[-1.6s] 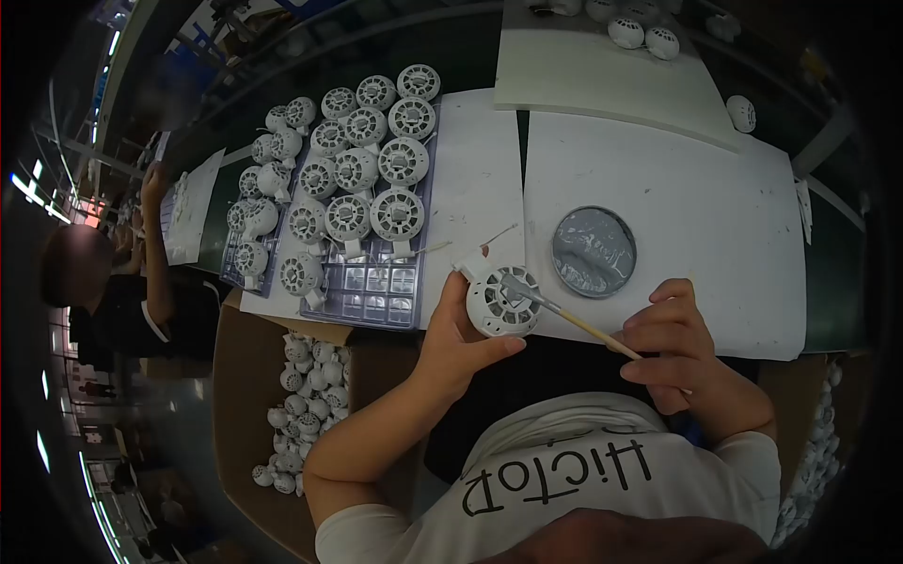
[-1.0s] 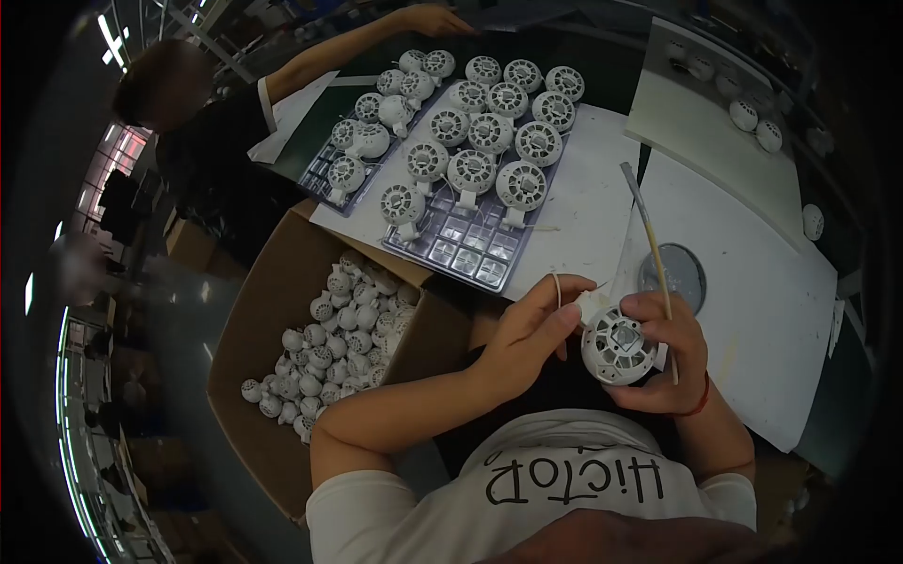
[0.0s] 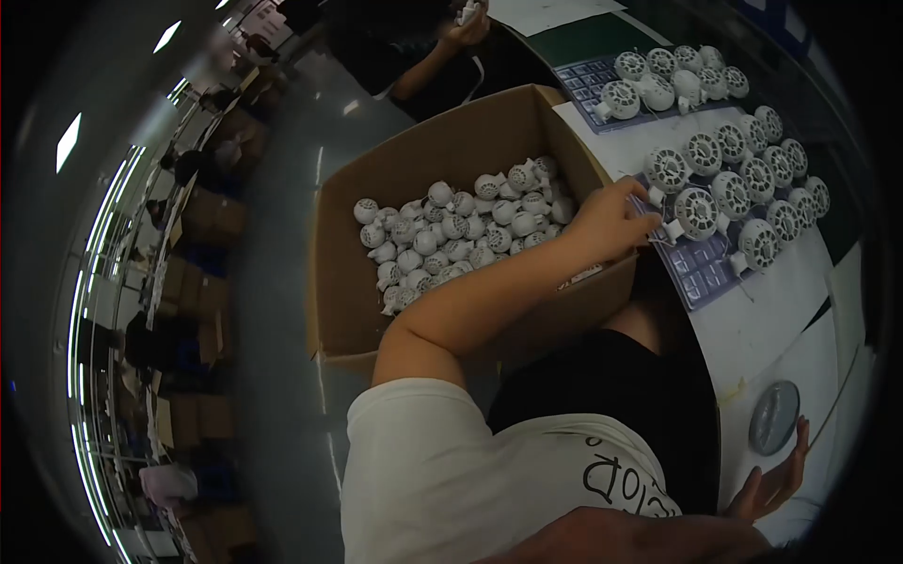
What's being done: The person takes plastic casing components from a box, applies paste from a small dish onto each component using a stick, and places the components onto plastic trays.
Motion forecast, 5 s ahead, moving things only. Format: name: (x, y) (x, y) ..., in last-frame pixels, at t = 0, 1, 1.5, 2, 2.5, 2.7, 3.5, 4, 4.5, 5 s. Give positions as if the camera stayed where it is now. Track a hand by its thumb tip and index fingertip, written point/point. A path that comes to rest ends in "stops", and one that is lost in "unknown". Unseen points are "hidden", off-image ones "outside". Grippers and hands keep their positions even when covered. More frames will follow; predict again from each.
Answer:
wooden-handled paste brush: (781, 422) (779, 476) (705, 451) (683, 443) (707, 446) (686, 442) (677, 425) (719, 487) (718, 504) (718, 504)
white round plastic casing: hidden (425, 214) (534, 146) (712, 260) (750, 361) (749, 373) (731, 342) (720, 265) stops
left hand: (649, 222)/(637, 208) (438, 224)/(417, 200) (533, 155)/(538, 145) (713, 269)/(725, 241) (751, 391)/(765, 325) (739, 407)/(766, 343) (725, 372)/(751, 312) (720, 297)/(729, 241) (658, 266)/(655, 231) (669, 319)/(675, 298)
right hand: (764, 470)/(798, 443) (792, 513)/(799, 486) (771, 504)/(775, 489) (762, 494)/(762, 482) (773, 502)/(773, 487) (755, 508)/(764, 495) (747, 502)/(756, 490) (753, 530)/(764, 514) unknown

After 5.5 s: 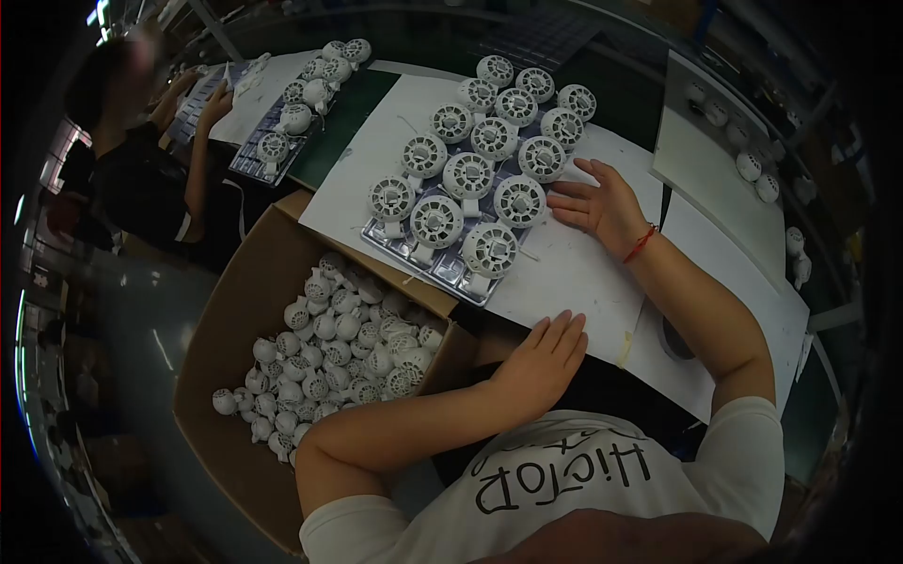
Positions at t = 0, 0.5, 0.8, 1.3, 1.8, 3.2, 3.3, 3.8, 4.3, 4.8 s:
wooden-handled paste brush: (683, 372) (683, 372) (683, 372) (683, 372) (683, 372) (683, 372) (683, 372) (726, 386) (702, 408) (710, 393)
clear purple plastic tray: (487, 176) (480, 173) (474, 166) stops
clear purple plastic tray: hidden hidden hidden (625, 102) (684, 254) (685, 314) stops
white round plastic casing: hidden hidden hidden hidden hidden (779, 434) (770, 438) (733, 442) (742, 436) (739, 436)
left hand: (559, 383)/(581, 334) (633, 410)/(647, 381) (657, 412)/(664, 398) (657, 390)/(660, 370) (680, 402)/(694, 379) (782, 452)/(766, 395) (768, 450)/(750, 402) (739, 458)/(728, 426) stops
right hand: (590, 160)/(574, 164) (585, 160)/(566, 163) (583, 167)/(560, 163) (639, 135)/(637, 124) (700, 303)/(706, 301) (768, 454)/(790, 419) (763, 452)/(779, 425) (783, 436)/(786, 433) (786, 434)/(781, 432) (792, 408)/(782, 415)

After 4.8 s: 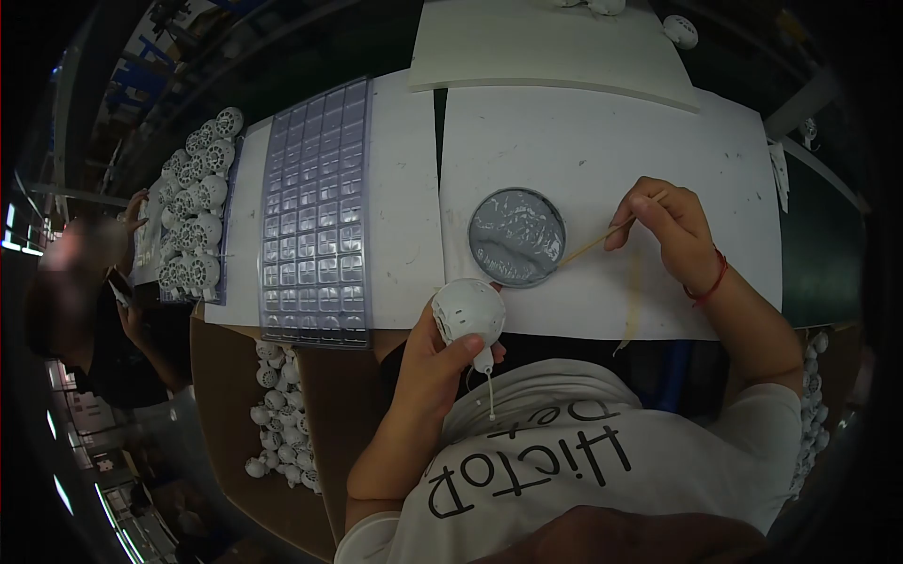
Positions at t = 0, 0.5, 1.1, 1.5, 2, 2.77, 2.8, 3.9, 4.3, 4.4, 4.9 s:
wooden-handled paste brush: (604, 235) (599, 239) (605, 226) (519, 316) (509, 323) (534, 110) (536, 110) (537, 203) (442, 183) (367, 217) (353, 297)
white round plastic casing: (468, 313) (448, 291) (452, 281) (458, 273) (448, 277) (259, 120) (262, 117) (271, 116) stops
white round plastic casing: hidden hidden hidden hidden hidden hidden hidden hidden (215, 366) (218, 350) (381, 338)
left hand: (482, 340)/(472, 290) (487, 319)/(442, 256) (489, 309)/(441, 249) (497, 303)/(450, 241) (488, 307)/(444, 244) (279, 118)/(252, 124) (282, 116)/(255, 122) (266, 404)/(259, 417) (206, 377)/(219, 356) (209, 374)/(216, 336) (394, 376)/(382, 291)
right hand: (636, 202)/(619, 228) (666, 252)/(644, 248) (696, 221)/(658, 225) (598, 332)/(585, 340) (621, 334)/(596, 339) (663, 167)/(624, 133) (660, 164)/(624, 130) (648, 219)/(615, 218) (578, 262)/(533, 240) (520, 292)/(486, 274) (419, 365)/(413, 360)

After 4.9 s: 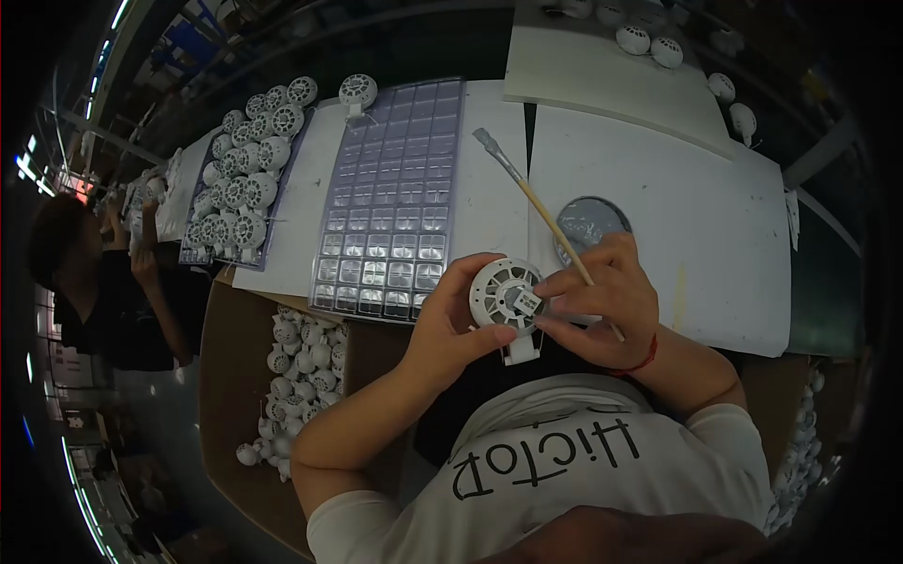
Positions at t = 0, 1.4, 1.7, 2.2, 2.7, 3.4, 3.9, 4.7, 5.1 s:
wooden-handled paste brush: (553, 228) (634, 253) (626, 263) (631, 277) (637, 261) (605, 310) (580, 324) (669, 151) (755, 98)
white round plastic casing: (506, 296) (489, 314) (493, 313) (491, 303) (491, 304) (505, 299) (502, 297) (398, 84) (402, 79)
left hand: (513, 334)/(498, 259) (487, 306)/(495, 281) (488, 301)/(505, 283) (512, 326)/(499, 271) (511, 334)/(493, 271) (524, 331)/(501, 272) (519, 331)/(498, 272) (422, 102)/(385, 77) (410, 78)/(387, 61)
right hand: (543, 322)/(556, 308) (670, 291)/(649, 272) (655, 294)/(638, 281) (659, 293)/(638, 290) (663, 294)/(645, 280) (661, 342)/(639, 336) (635, 352)/(607, 349) (712, 207)/(690, 197) (762, 144)/(751, 118)

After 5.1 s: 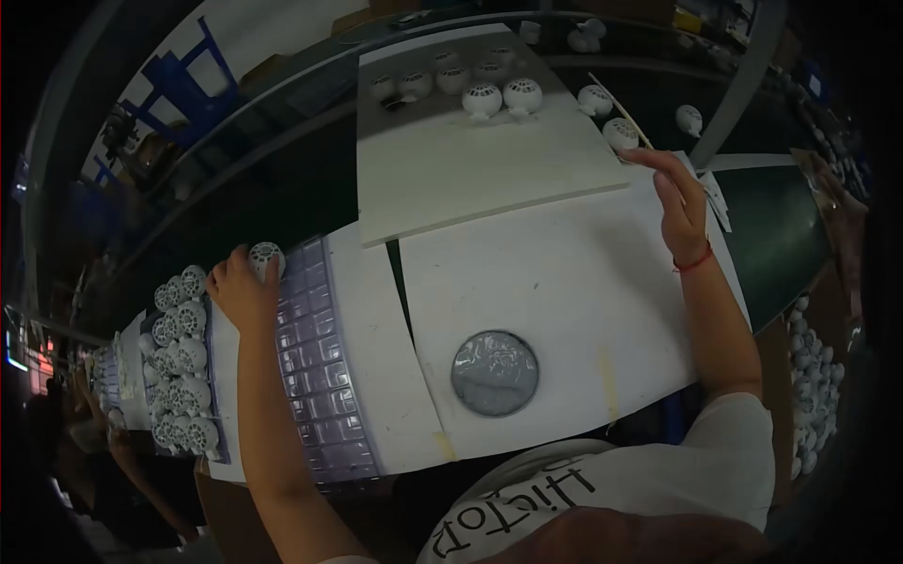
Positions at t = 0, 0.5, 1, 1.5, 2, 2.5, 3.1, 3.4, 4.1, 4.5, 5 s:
wooden-handled paste brush: (634, 124) (622, 93) (550, 282) (538, 407) (540, 407) (534, 402) (520, 449) (526, 327) (620, 88) (532, 259) (535, 405)
white round plastic casing: (621, 135) (615, 129) (504, 362) (392, 448) (401, 449) (421, 436) (435, 417) (346, 320) (301, 245) stops
white round plastic casing: (689, 120) (689, 120) (689, 120) (689, 120) (689, 120) (689, 120) (689, 120) (689, 120) (611, 118) (503, 364) (365, 447)
left hand: (270, 260)/(244, 251) (283, 291)/(230, 265) (501, 435)/(441, 344) (419, 469)/(378, 420) (432, 467)/(388, 426) (459, 458)/(406, 411) (471, 444)/(424, 393) (387, 339)/(335, 302) (319, 257)/(265, 228) (511, 372)/(463, 286) (366, 436)/(353, 399)
right hand: (656, 180)/(635, 154) (623, 150)/(618, 110) (517, 384)/(534, 338) (573, 421)/(553, 420) (572, 406)/(550, 406) (577, 423)/(554, 430) (572, 449)/(547, 466) (584, 353)/(553, 369) (610, 139)/(610, 100) (517, 379)/(532, 307) (572, 418)/(550, 419)

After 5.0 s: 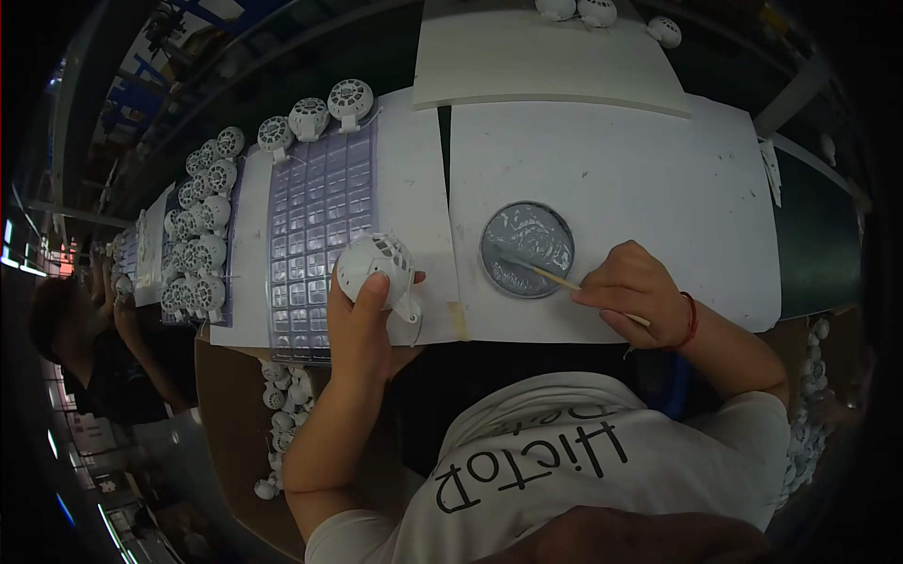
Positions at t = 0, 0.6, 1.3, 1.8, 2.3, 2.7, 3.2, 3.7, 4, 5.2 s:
wooden-handled paste brush: (567, 283) (580, 264) (540, 314) (535, 296) (673, 20) hidden hidden hidden (696, 25) (556, 282)
white round plastic casing: (375, 271) (396, 290) (461, 278) (451, 271) (261, 183) (265, 172) stops
white round plastic casing: (665, 32) (665, 32) (665, 32) (665, 32) (665, 32) (660, 26) (667, 26) (667, 27) (669, 29) (382, 299)
left hand: (379, 272)/(374, 244) (414, 314)/(381, 255) (484, 316)/(440, 246) (470, 305)/(428, 238) (283, 182)/(248, 184) (281, 179)/(249, 178) (276, 185)/(195, 177) (304, 225)/(235, 198) (335, 225)/(268, 189) (376, 312)/(387, 275)
right hand: (603, 311)/(581, 302) (618, 255)/(588, 262) (592, 341)/(565, 342) (610, 319)/(574, 325) (674, 62)/(664, 29) (654, 37)/(662, 7) (670, 37)/(683, 16) (666, 38)/(678, 25) (673, 34)/(684, 28) (584, 305)/(567, 293)

